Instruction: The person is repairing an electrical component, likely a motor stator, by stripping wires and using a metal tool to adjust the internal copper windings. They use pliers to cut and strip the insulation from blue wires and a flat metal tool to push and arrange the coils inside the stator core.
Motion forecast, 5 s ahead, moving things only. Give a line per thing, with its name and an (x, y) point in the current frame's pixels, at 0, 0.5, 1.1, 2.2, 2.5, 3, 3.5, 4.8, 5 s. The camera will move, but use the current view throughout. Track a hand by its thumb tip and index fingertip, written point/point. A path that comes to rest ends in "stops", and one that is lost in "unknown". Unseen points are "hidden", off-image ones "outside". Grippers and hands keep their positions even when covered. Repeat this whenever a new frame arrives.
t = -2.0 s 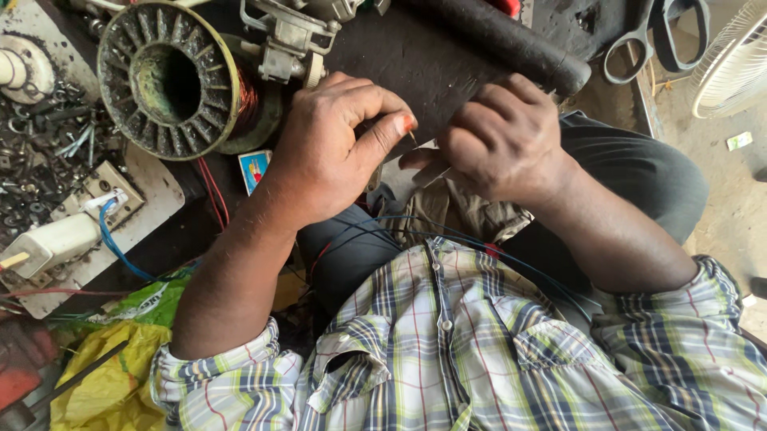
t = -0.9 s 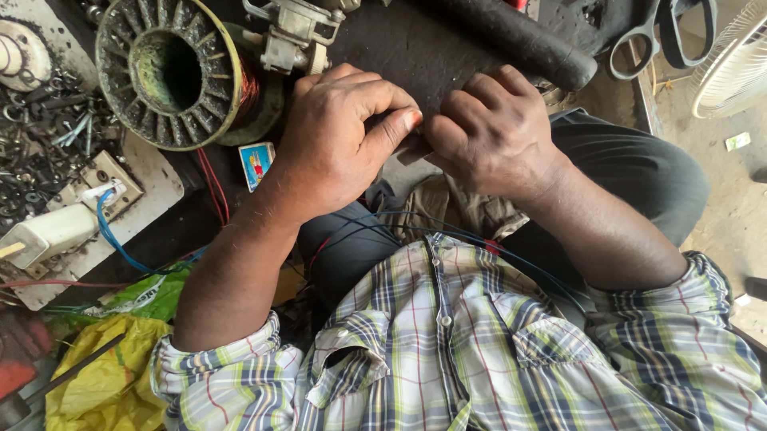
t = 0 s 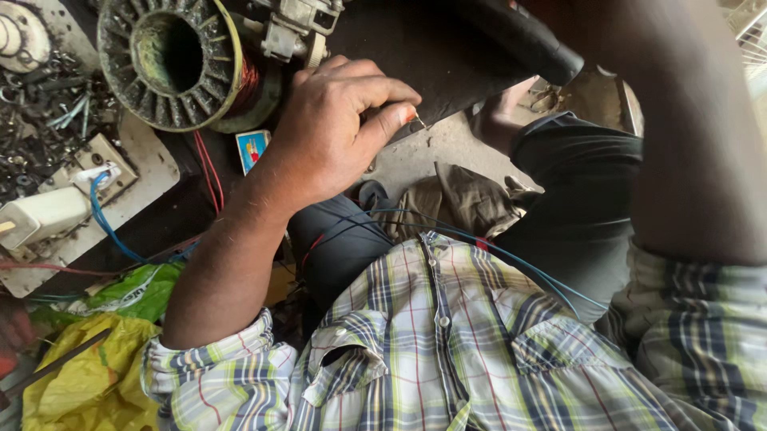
blue test wire: (503, 254) (503, 254) (503, 226) (510, 214) (532, 157) (467, 140) hidden (355, 177) (370, 184)
blue test wire: (503, 250) (503, 250) (503, 223) (514, 209) (538, 151) (463, 117) hidden hidden (458, 35)
left hand: (412, 111)/(411, 100) (337, 146)/(332, 117) (356, 243)/(351, 234) (464, 233)/(446, 223) (409, 220)/(401, 211) (436, 232)/(441, 174) (441, 220)/(438, 207) (348, 195)/(356, 179) (363, 203)/(368, 184)

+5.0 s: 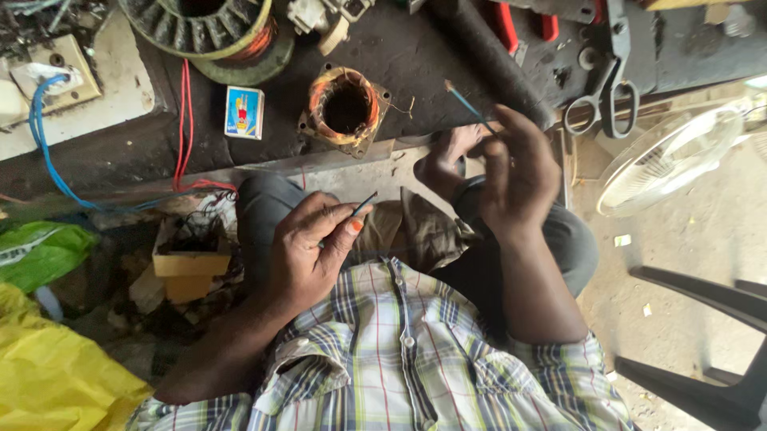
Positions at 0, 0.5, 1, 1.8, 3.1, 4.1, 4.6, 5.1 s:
blue test wire: (361, 206) (357, 200) (372, 196) (368, 198) (352, 212) (324, 152) (327, 147) (328, 145)
blue test wire: (467, 105) (443, 126) (432, 144) (420, 141) stops
left hand: (357, 223)/(365, 206) (357, 218)/(366, 210) (370, 214)/(376, 208) (367, 215)/(373, 209) (350, 230)/(344, 211) (319, 164)/(300, 165) (320, 156)/(303, 160) (320, 158)/(304, 160)
right hand: (498, 144)/(503, 119) (472, 149)/(475, 141) (451, 157)/(462, 155) (439, 155)/(447, 154) stops

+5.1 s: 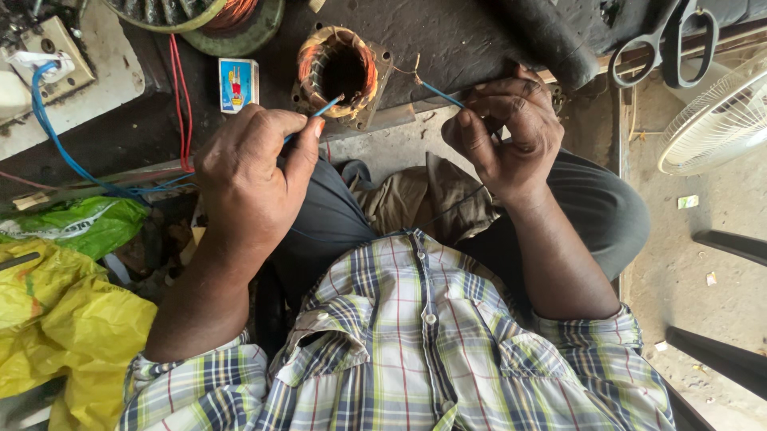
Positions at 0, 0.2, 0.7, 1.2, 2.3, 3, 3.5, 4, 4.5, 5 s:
blue test wire: (326, 108) (326, 109) (325, 106) (323, 107) (323, 107) (342, 135) (377, 164) stops
left hand: (319, 123)/(299, 127) (318, 123)/(299, 127) (317, 121)/(296, 128) (314, 121)/(296, 127) (315, 121)/(294, 133) (333, 149)/(314, 154) (372, 179)/(352, 179) (368, 180)/(350, 178) stops

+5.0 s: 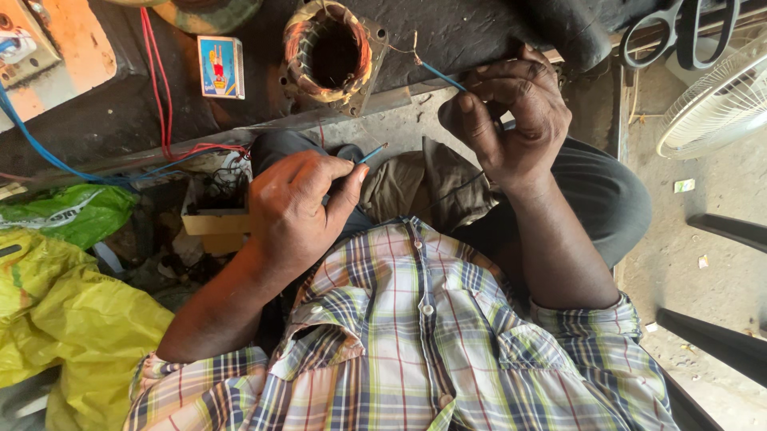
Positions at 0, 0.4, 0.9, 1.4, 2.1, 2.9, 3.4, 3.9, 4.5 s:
blue test wire: (370, 156) (369, 156) (351, 166) (317, 101) stops
left hand: (364, 170)/(345, 170) (364, 171)/(345, 170) (352, 176)/(328, 174) (310, 116)/(289, 127) (311, 117)/(289, 126) (312, 115)/(292, 126) (313, 115)/(292, 125) (311, 116)/(290, 131) (309, 120)/(289, 131)

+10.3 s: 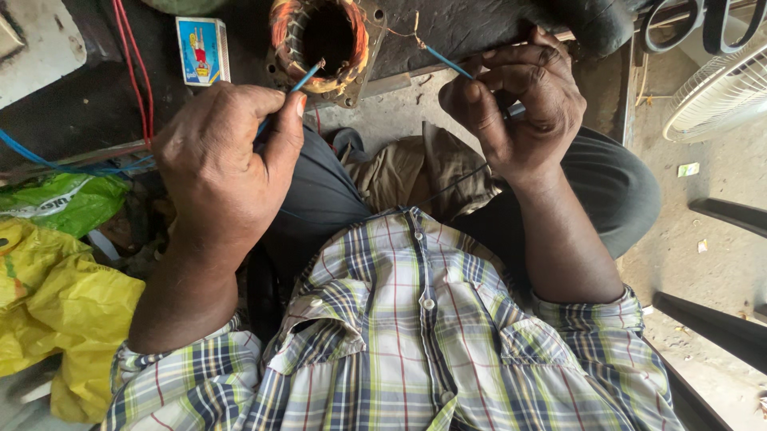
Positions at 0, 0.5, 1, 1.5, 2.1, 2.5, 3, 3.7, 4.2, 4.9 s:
copper-wound motor stator: (320, 42) (320, 42) (320, 42) (320, 42) outside (225, 2) outside outside (214, 2) outside
blue test wire: (306, 78) (291, 75) (178, 200) (431, 269) (611, 265) stops
blue test wire: (448, 62) (513, 38) (165, 196) (400, 277) (657, 250) stops
left hand: (301, 94)/(275, 109) (281, 102)/(251, 112) (480, 177)/(447, 151) (230, 43)/outside (290, 52)/outside (278, 67)/outside (262, 77)/outside (256, 80)/outside (254, 82)/outside (261, 79)/outside
right hand: (472, 84)/(486, 83) (553, 63)/(556, 57) (413, 221)/(413, 183) (690, 269)/(661, 248) (592, 280)/(585, 314) (359, 160)/(373, 130) (283, 119)/(291, 106) (304, 107)/(321, 76) (304, 105)/(321, 79) (311, 91)/(328, 61)

